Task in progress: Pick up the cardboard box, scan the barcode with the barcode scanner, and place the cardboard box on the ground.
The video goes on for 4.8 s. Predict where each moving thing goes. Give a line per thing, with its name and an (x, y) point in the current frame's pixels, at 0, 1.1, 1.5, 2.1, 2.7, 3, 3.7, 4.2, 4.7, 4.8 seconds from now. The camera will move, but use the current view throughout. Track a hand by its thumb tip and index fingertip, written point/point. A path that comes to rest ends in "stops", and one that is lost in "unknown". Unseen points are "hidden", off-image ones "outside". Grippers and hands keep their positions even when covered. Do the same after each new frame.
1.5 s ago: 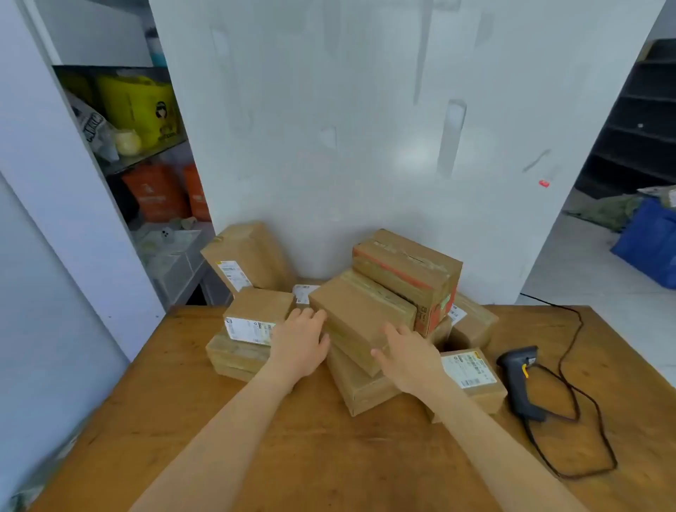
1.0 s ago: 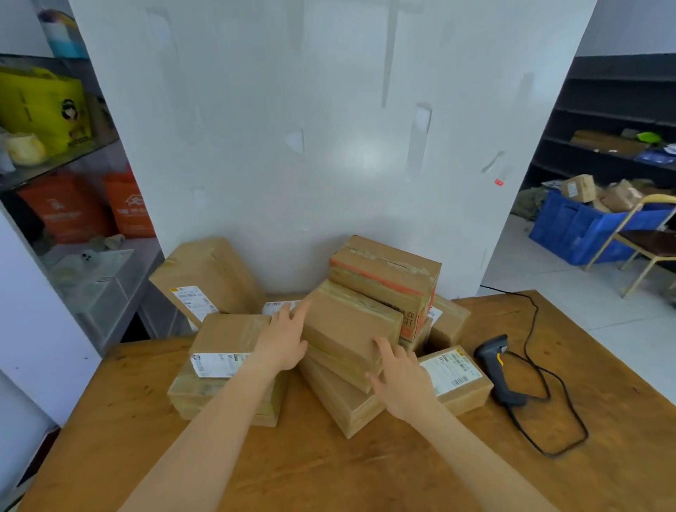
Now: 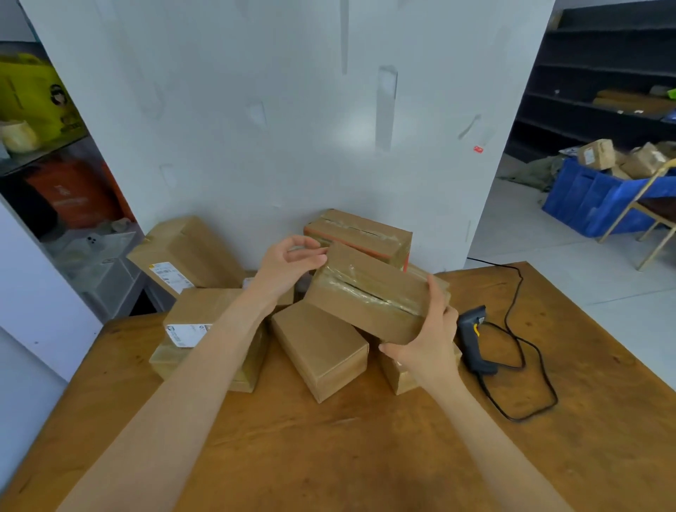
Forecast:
taped cardboard box with scribbled label: (370, 296) (420, 358) (430, 358) (433, 367) (432, 368) (438, 369) (438, 370) (443, 373) (447, 378) (449, 379)
black corded barcode scanner: (472, 339) (472, 339) (473, 334) (483, 370) (523, 351) (557, 391) (560, 401) (562, 400) (514, 403) (512, 406)
left hand: (327, 257)/(321, 247) (394, 316)/(373, 314) (412, 312)/(382, 311) (415, 320)/(391, 318) (409, 320)/(393, 317) (416, 321)/(400, 320) (419, 327)/(400, 320) (428, 328)/(403, 322) (436, 333)/(401, 319) (440, 334)/(405, 319)
right hand: (376, 342)/(426, 271) (474, 360)/(468, 370) (476, 367)/(484, 349) (488, 415)/(497, 369) (505, 351)/(512, 353) (536, 385)/(510, 385) (545, 392)/(525, 420) (537, 396)/(523, 415) (497, 416)/(510, 401) (494, 419)/(507, 405)

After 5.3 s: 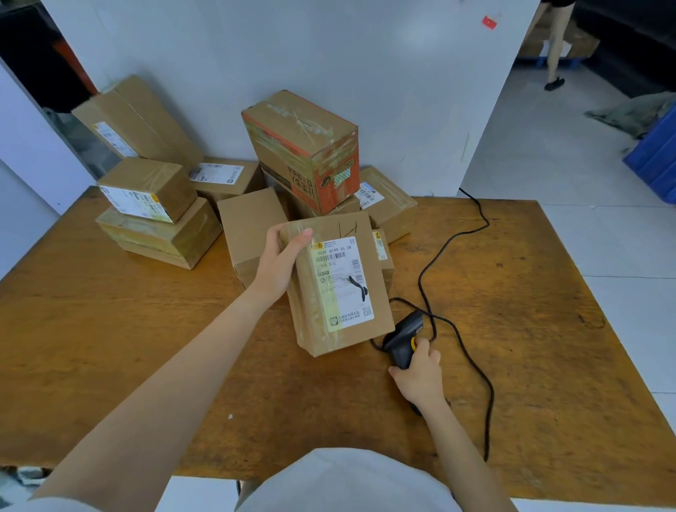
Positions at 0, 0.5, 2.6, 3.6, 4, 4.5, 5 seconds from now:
taped cardboard box with scribbled label: (338, 283) (310, 251) (50, 381) (50, 381) hidden hidden hidden
left hand: (314, 231)/(300, 229) (250, 235)/(249, 254) outside outside (94, 343)/(105, 342) (214, 277)/(221, 250) (245, 265)/(232, 230)
right hand: (388, 367)/(416, 340) (364, 309)/(362, 287) outside outside (60, 395)/(100, 393) (215, 296)/(237, 297) (261, 254)/(281, 236)

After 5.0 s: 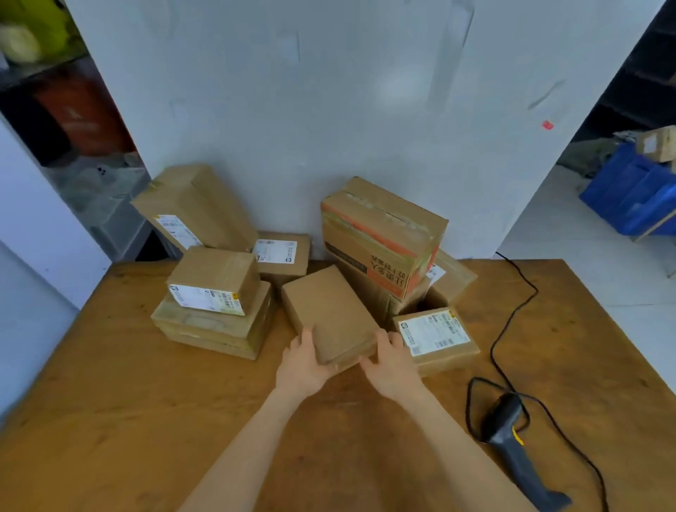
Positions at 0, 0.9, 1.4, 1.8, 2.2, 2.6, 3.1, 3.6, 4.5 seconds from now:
cardboard box with handwritten numbers: (330, 317) (351, 345) (400, 408) (426, 419) (430, 448) (430, 373) (419, 370) (421, 388) (435, 408)
black corded barcode scanner: (514, 449) (514, 449) (514, 449) (514, 449) (514, 449) (514, 449) (514, 449) (511, 428) (560, 467)
left hand: (338, 363)/(312, 321) (315, 343)/(312, 336) (356, 352)/(377, 355) (450, 389)/(416, 342) (455, 387)/(440, 362) (382, 338)/(386, 346) (416, 334)/(376, 333) (432, 350)/(389, 336) (453, 378)/(427, 352)
right hand: (360, 353)/(371, 328) (383, 388)/(393, 311) (441, 360)/(438, 334) (480, 354)/(472, 356) (513, 420)/(472, 377) (503, 396)/(480, 386) (480, 412)/(459, 401) (490, 448)/(505, 429) (538, 476)/(525, 465)

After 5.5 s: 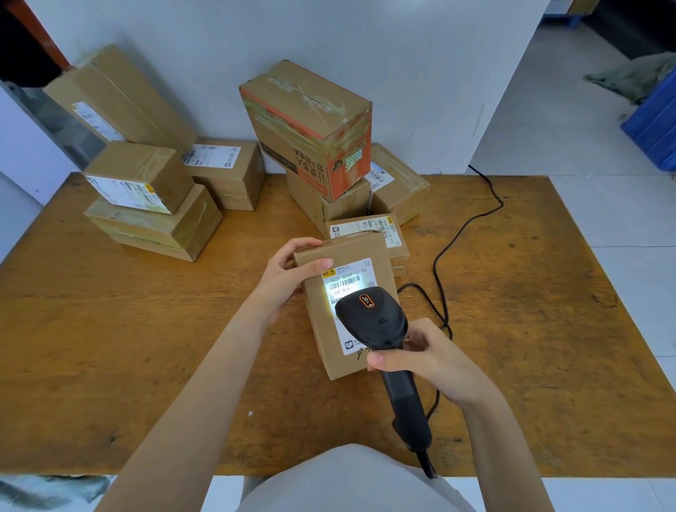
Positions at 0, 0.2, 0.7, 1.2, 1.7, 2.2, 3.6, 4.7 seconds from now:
cardboard box with handwritten numbers: (346, 304) (347, 305) (351, 307) (345, 313) (350, 298) (344, 285) outside outside
black corded barcode scanner: (389, 354) (390, 353) (429, 326) (420, 361) (415, 367) (424, 352) stops
left hand: (333, 262)/(324, 243) (331, 262)/(325, 243) (329, 264)/(324, 246) (308, 268)/(307, 258) (297, 264)/(297, 264) (285, 276)/(285, 278) outside outside
right hand: (364, 357)/(363, 356) (366, 359)/(369, 360) (405, 318)/(420, 316) (395, 366)/(423, 357) (403, 349)/(428, 339) (394, 315)/(390, 298) outside outside

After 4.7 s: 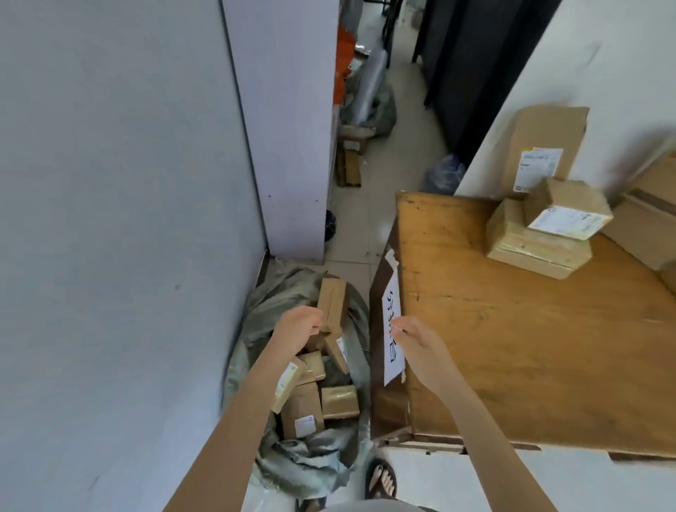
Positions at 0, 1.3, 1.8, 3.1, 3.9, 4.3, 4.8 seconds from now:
left hand: (318, 316)/(321, 317) outside outside outside outside outside outside
right hand: (394, 328)/(388, 319) outside outside outside outside outside outside

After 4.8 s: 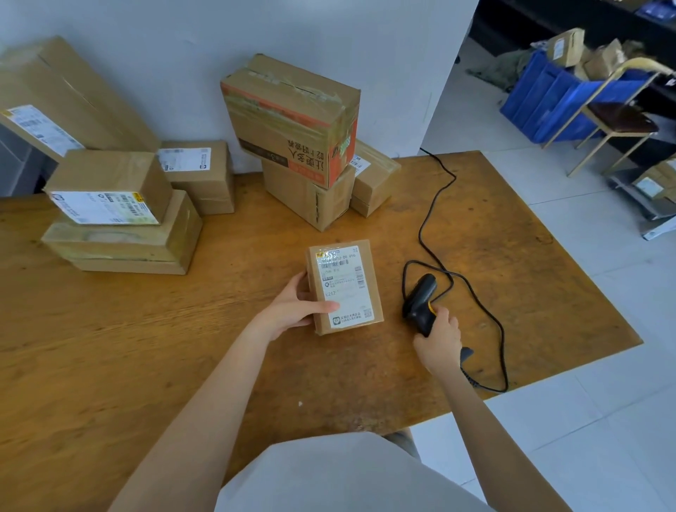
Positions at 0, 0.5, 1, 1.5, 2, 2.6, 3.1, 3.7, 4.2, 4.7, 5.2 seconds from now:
small cardboard box with white label: (344, 286) (336, 272) (336, 274) (338, 277) (334, 275) (319, 283) (105, 400) outside outside outside outside
black corded barcode scanner: (425, 315) (362, 314) (367, 319) (375, 309) (408, 321) (410, 326) stops
left hand: (338, 308)/(306, 273) (340, 301)/(303, 264) (340, 301)/(302, 265) (344, 302)/(302, 265) (333, 294)/(297, 269) (307, 293)/(288, 292) (0, 486)/(20, 472) outside outside outside outside
right hand: (420, 335)/(434, 307) (343, 322)/(349, 308) (350, 324)/(357, 316) (356, 310)/(366, 301) (392, 333)/(414, 316) (355, 292)/(355, 279) (110, 422)/(98, 403) outside outside outside outside

